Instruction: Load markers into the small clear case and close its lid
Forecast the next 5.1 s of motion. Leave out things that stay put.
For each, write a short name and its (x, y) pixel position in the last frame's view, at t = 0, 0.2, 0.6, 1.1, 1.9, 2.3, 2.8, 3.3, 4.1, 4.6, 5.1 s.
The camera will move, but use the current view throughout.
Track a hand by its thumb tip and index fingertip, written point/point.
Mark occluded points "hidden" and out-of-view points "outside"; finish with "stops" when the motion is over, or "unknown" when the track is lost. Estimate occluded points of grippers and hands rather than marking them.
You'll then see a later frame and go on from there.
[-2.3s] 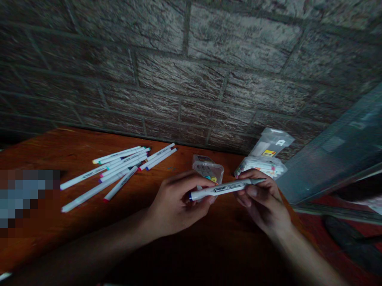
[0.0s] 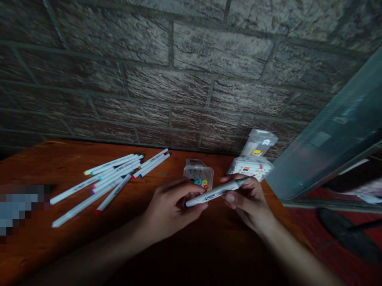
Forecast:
white marker with blue end: (216, 192) (215, 190) (208, 182) (197, 177) (200, 178) (198, 177) (198, 178) stops
left hand: (201, 202)/(205, 198) (201, 200)/(205, 197) (201, 198)/(201, 197) (198, 193)/(195, 194) (197, 192)/(197, 192) (198, 194)/(205, 192) (198, 197)/(200, 205) (197, 199)/(202, 205) (196, 200)/(203, 198) (194, 199)/(202, 196) (195, 200)/(205, 195)
right hand: (225, 195)/(222, 183) (217, 195)/(214, 183) (203, 196)/(202, 181) (198, 166)/(203, 185) (206, 171)/(191, 174) (202, 171)/(194, 176) (196, 172)/(206, 186) (198, 162)/(203, 184) (201, 169)/(193, 170) (206, 173)/(199, 173) (212, 174)/(202, 173)

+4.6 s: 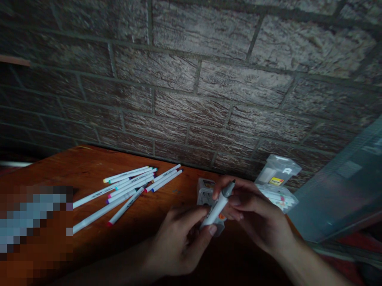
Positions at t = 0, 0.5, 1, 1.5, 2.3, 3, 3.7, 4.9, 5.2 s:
left hand: (210, 229)/(219, 227) (211, 231)/(222, 226) (211, 229)/(223, 224) (210, 229)/(223, 225) (211, 227)/(214, 229) (213, 228)/(216, 228) (214, 228)/(215, 230) (212, 230)/(209, 236) (210, 235)/(215, 235)
right hand: (230, 205)/(223, 204) (235, 207)/(226, 203) (235, 206)/(222, 200) (234, 204)/(220, 199) (222, 191)/(212, 193) (224, 192)/(212, 196) (223, 194)/(211, 197) (219, 195)/(215, 203) (210, 203)/(219, 206)

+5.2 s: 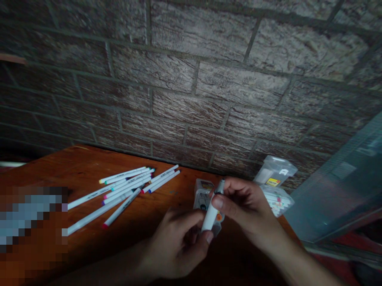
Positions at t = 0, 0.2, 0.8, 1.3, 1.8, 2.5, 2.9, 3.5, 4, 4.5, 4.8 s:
white marker with blue end: (212, 211) (212, 213) (211, 202) (216, 204) (215, 203) (219, 200) (226, 197) (245, 228) (261, 237) (277, 243) (279, 235)
left hand: (206, 236)/(212, 236) (209, 236)/(211, 236) (204, 218)/(211, 239) (211, 229)/(218, 224) (211, 225)/(219, 219) (216, 229)/(212, 215) (209, 216)/(205, 206) (207, 215)/(209, 205) (212, 222)/(212, 209) (209, 222)/(211, 216) (190, 198)/(197, 191)
right hand: (206, 204)/(215, 208) (206, 201)/(219, 206) (216, 184)/(216, 199) (214, 182)/(224, 199) (214, 178)/(220, 196) (228, 179)/(221, 182) (244, 190)/(239, 184) (282, 256)/(278, 257) (304, 262)/(301, 259) (305, 263)/(302, 253) (305, 260)/(307, 250)

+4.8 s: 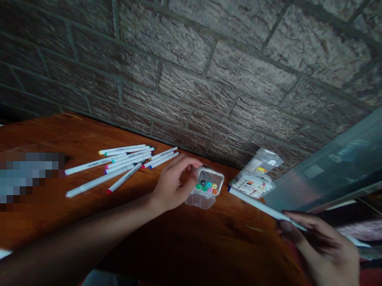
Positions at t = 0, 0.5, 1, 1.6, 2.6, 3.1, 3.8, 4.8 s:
white marker with blue end: (263, 207) (245, 200) (227, 190) (209, 181) (206, 179) hidden hidden hidden
left hand: (194, 173)/(202, 168) (198, 179)/(205, 164) (195, 182)/(205, 165) (196, 184)/(206, 166) (196, 184)/(205, 166) (196, 184)/(206, 167) (194, 175)/(202, 166) (194, 177)/(204, 169)
right hand: (279, 223)/(282, 218) (263, 214)/(263, 209) (242, 205)/(241, 201) (216, 187)/(211, 185) (211, 184)/(204, 180) (214, 184)/(206, 177) (237, 174)/(235, 185) (202, 191)/(203, 179)

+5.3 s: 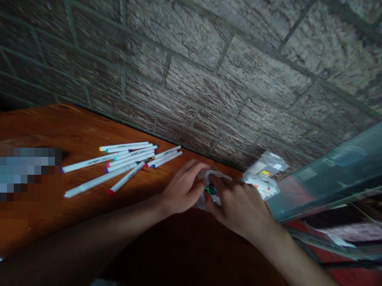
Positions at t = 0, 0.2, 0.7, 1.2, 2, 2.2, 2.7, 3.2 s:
right hand: (210, 192)/(211, 181) (210, 191)/(212, 182) (217, 193)/(217, 182) (237, 191)/(232, 189) (200, 192)/(205, 177) (201, 189)/(208, 179) (200, 190)/(210, 182) (230, 194)/(227, 188)

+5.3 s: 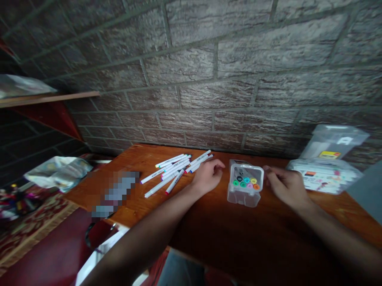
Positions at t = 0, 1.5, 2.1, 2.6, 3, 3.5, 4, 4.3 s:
white marker with red end: (174, 182) (254, 161) (253, 180) (253, 184) stops
left hand: (218, 169)/(225, 169) (241, 162)/(243, 164) (241, 182)/(243, 175) (244, 184)/(243, 181) (240, 181)/(240, 183) (246, 184)/(241, 185) (243, 187)/(243, 182) (242, 186)/(243, 184)
right hand: (264, 168)/(269, 184) (293, 153)/(277, 154) (275, 181)/(271, 178) (273, 185)/(270, 183) (272, 188)/(268, 186) (272, 188)/(268, 187) (273, 186)/(270, 184) (272, 187)/(269, 187)

